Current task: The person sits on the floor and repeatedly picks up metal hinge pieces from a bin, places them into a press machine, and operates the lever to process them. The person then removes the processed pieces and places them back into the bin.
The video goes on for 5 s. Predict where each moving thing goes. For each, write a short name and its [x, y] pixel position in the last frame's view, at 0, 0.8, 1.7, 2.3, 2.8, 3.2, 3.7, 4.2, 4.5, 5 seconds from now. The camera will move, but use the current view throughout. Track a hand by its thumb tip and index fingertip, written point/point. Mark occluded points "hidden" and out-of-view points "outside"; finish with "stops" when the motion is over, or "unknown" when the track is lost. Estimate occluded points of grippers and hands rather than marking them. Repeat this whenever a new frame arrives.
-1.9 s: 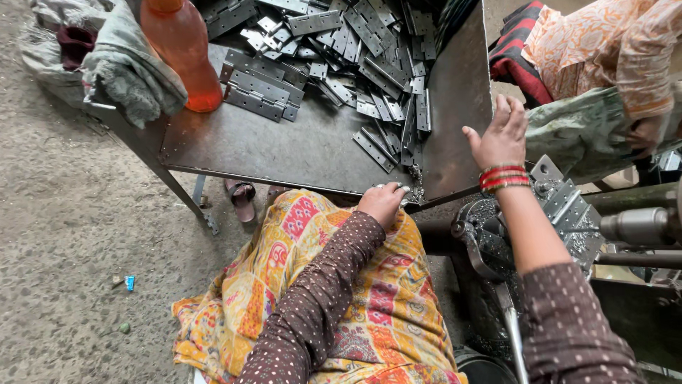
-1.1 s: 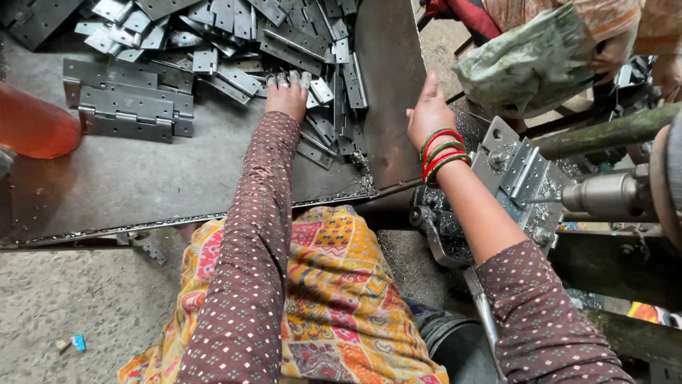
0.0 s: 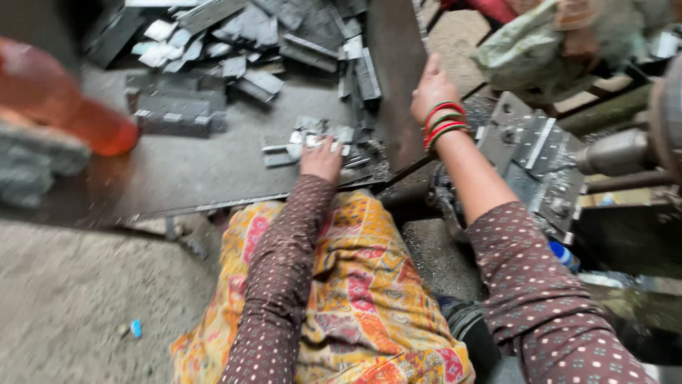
steel butt hinge: [317, 134] [344, 143] [318, 150] [321, 151] [320, 150] [320, 149] [320, 150] [326, 152] [346, 157] [331, 154]
small bunch of steel hinges: [293, 151] [345, 167] stops
left hand: [337, 156]/[341, 142] [342, 153]/[348, 133] [303, 158]/[303, 138] [314, 158]/[309, 142] [306, 156]/[306, 139] [310, 156]/[308, 138] [300, 155]/[306, 139] [314, 155]/[320, 140] [350, 162]/[361, 155] [376, 167]/[377, 166]

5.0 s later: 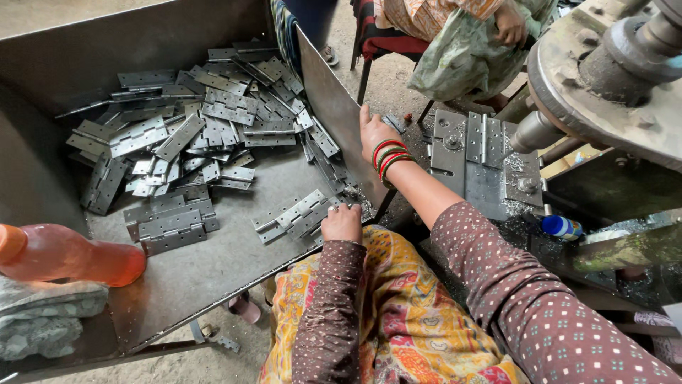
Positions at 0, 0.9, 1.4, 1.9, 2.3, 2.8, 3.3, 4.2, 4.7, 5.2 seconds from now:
steel butt hinge: [312, 219] [312, 219] [312, 219] [305, 211] [307, 209] [306, 209] [305, 210] [344, 232] [479, 184] [476, 181]
metal machine lever: hidden hidden hidden hidden hidden hidden hidden [485, 253] [478, 255] [458, 273]
left hand: [353, 215]/[355, 214] [345, 210]/[346, 206] [341, 210]/[345, 202] [293, 206]/[294, 202] [313, 210]/[312, 207] [313, 210]/[313, 207] [311, 211]/[311, 208] [326, 255]/[322, 234] [474, 218]/[489, 195] [464, 209]/[461, 196]
right hand: [370, 146]/[369, 103] [374, 144]/[372, 104] [371, 142]/[371, 102] [367, 144]/[371, 106] [371, 146]/[370, 103] [372, 146]/[371, 103] [370, 145]/[370, 104] [480, 274]/[502, 251] [478, 275]/[492, 271] [457, 287]/[468, 282]

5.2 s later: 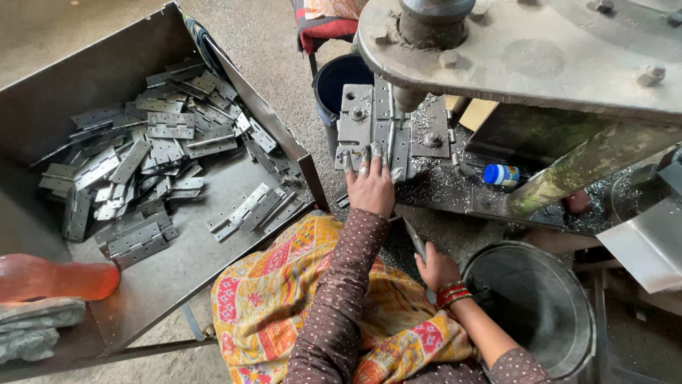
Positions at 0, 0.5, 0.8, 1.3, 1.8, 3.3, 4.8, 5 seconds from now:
steel butt hinge: [390, 146] [393, 143] [391, 145] [386, 126] [391, 117] hidden [375, 151] [392, 149]
steel butt hinge: [390, 101] [390, 101] [390, 101] [380, 83] hidden hidden hidden hidden
metal machine lever: [416, 240] [421, 234] [416, 242] [412, 238] [418, 238] [414, 248] [416, 226] [416, 226]
left hand: [383, 175]/[381, 163] [386, 173]/[383, 162] [387, 177]/[383, 168] [385, 158]/[383, 155] [390, 148]/[387, 142] unknown
right hand: [415, 254]/[427, 247] [421, 253]/[434, 245] [413, 259]/[424, 251] [413, 254]/[425, 250] [417, 255]/[430, 253] [413, 265]/[425, 260] [426, 238]/[435, 232] [426, 240]/[435, 233]

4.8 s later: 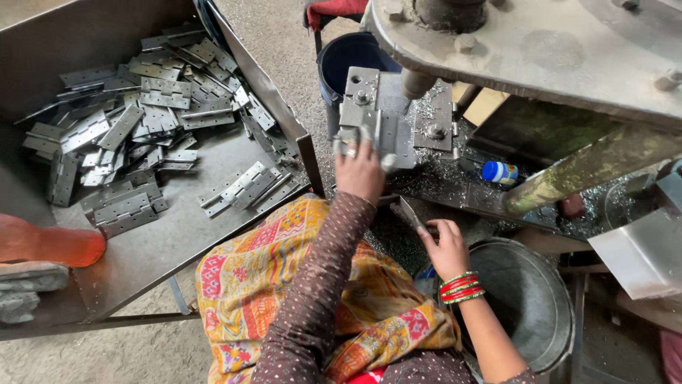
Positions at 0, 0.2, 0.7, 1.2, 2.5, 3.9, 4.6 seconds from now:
steel butt hinge: [377, 137] [395, 137] [393, 137] [392, 130] [395, 130] [394, 116] [401, 100]
metal machine lever: [412, 217] [413, 216] [409, 235] [412, 224] [414, 225] [416, 226] [420, 233]
left hand: [384, 159]/[369, 142] [393, 161]/[387, 148] [391, 159]/[386, 151] [389, 154]/[385, 147] [389, 160]/[386, 153] [389, 151]/[389, 141] [392, 131]/[392, 128]
right hand: [421, 228]/[431, 223] [421, 230]/[431, 225] [407, 246]/[421, 245] [411, 242]/[422, 241] [411, 247]/[428, 244] [415, 250]/[428, 251] [415, 253]/[430, 253]

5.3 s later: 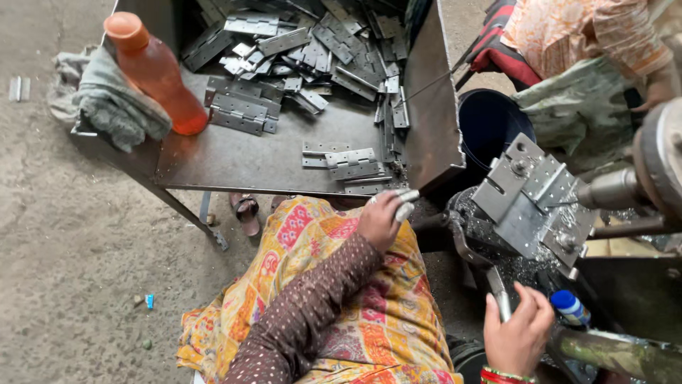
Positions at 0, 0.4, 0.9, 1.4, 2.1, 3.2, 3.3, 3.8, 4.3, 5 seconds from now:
metal machine lever: [498, 290] [494, 275] stops
bent wire hook: [428, 86] [428, 86] [448, 87] [399, 100] [354, 99] [305, 44] [300, 44] [275, 99] [364, 37] [348, 84]
heap of steel hinges: [309, 48] [309, 48] [309, 48] [309, 48] [309, 48] [309, 48] [325, 75] [314, 77] [312, 92] [316, 94]
left hand: [412, 212]/[415, 194] [384, 183]/[383, 169] [376, 176]/[377, 169] [371, 173]/[379, 166] [345, 180]/[334, 157] [303, 57]/[301, 58] [298, 70]/[297, 63] [270, 148]/[270, 129] [366, 57]/[364, 46] [340, 115]/[343, 107]
right hand: [488, 297]/[516, 286] [435, 100]/[428, 75] [480, 82]/[487, 87] [416, 153]/[414, 152] [432, 89]/[457, 65] [443, 108]/[462, 98] [442, 107]/[461, 97] [444, 102]/[465, 93] [447, 105]/[465, 98] [448, 105]/[466, 99]

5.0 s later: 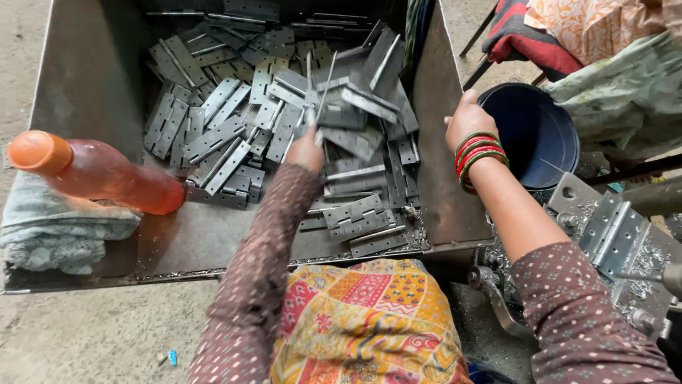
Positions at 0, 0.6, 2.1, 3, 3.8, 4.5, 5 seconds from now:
bent wire hook: [319, 91] [297, 187] [337, 168] [273, 61] [266, 186] [171, 55] [198, 121]
heap of steel hinges: [282, 112] [290, 133] [291, 148] [287, 149] [283, 164] [289, 160] [289, 161]
left hand: [313, 143]/[315, 129] [276, 262]/[278, 237] [318, 236]/[320, 216] [269, 125]/[263, 110] [254, 251]/[250, 237] [181, 82]/[179, 76] [216, 161]/[212, 156]

